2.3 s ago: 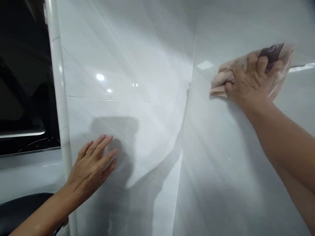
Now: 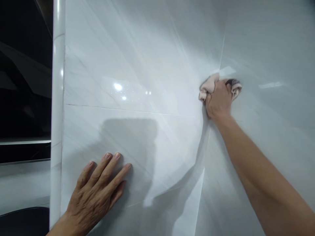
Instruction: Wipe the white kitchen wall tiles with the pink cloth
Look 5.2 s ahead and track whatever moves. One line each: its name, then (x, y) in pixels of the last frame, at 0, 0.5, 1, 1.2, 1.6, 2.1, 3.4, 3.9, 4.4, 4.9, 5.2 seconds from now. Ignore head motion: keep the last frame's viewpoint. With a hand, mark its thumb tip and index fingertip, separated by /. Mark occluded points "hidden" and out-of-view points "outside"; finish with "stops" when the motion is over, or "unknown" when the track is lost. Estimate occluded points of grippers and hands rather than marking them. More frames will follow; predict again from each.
pink cloth with purple patch: (219, 87) (202, 179) (258, 107) (288, 68) (217, 160) (203, 132) (83, 59) (181, 96) (168, 125) (85, 41) (191, 58)
left hand: (121, 180)/(129, 166) (121, 178)/(130, 166) (125, 180)/(130, 166) (124, 181)/(130, 166) (124, 180)/(130, 167) (124, 180)/(130, 166) (122, 184)/(128, 170) (105, 188)/(115, 179) (85, 171)/(63, 156) (75, 168)/(55, 148) (69, 167)/(53, 148)
right hand: (208, 94)/(216, 83) (200, 181)/(197, 176) unknown

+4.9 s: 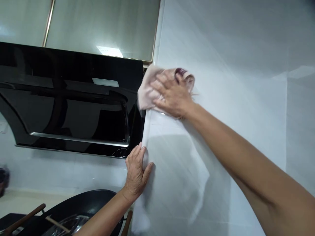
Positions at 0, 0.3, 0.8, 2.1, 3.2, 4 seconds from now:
pink cloth with purple patch: (163, 85) (244, 75) (268, 163) (167, 126) (192, 162) (207, 204)
left hand: (150, 163)/(144, 148) (147, 162)/(143, 147) (145, 160)/(140, 144) (131, 154)/(138, 143) (165, 153)/(166, 136) (174, 156)/(167, 132)
right hand: (152, 102)/(153, 84) (226, 75)/(239, 61) (251, 168)/(269, 153) (150, 139)/(153, 121) (176, 180)/(177, 162) (191, 217)/(203, 199)

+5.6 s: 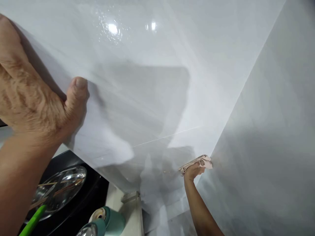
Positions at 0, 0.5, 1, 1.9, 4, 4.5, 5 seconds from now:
pink cloth with purple patch: (196, 164) (165, 169) (186, 115) (144, 169) hidden (180, 178) (200, 148)
right hand: (177, 154)/(182, 148) (160, 177)/(165, 167) (170, 130)/(185, 109) (143, 177)/(130, 183) unknown

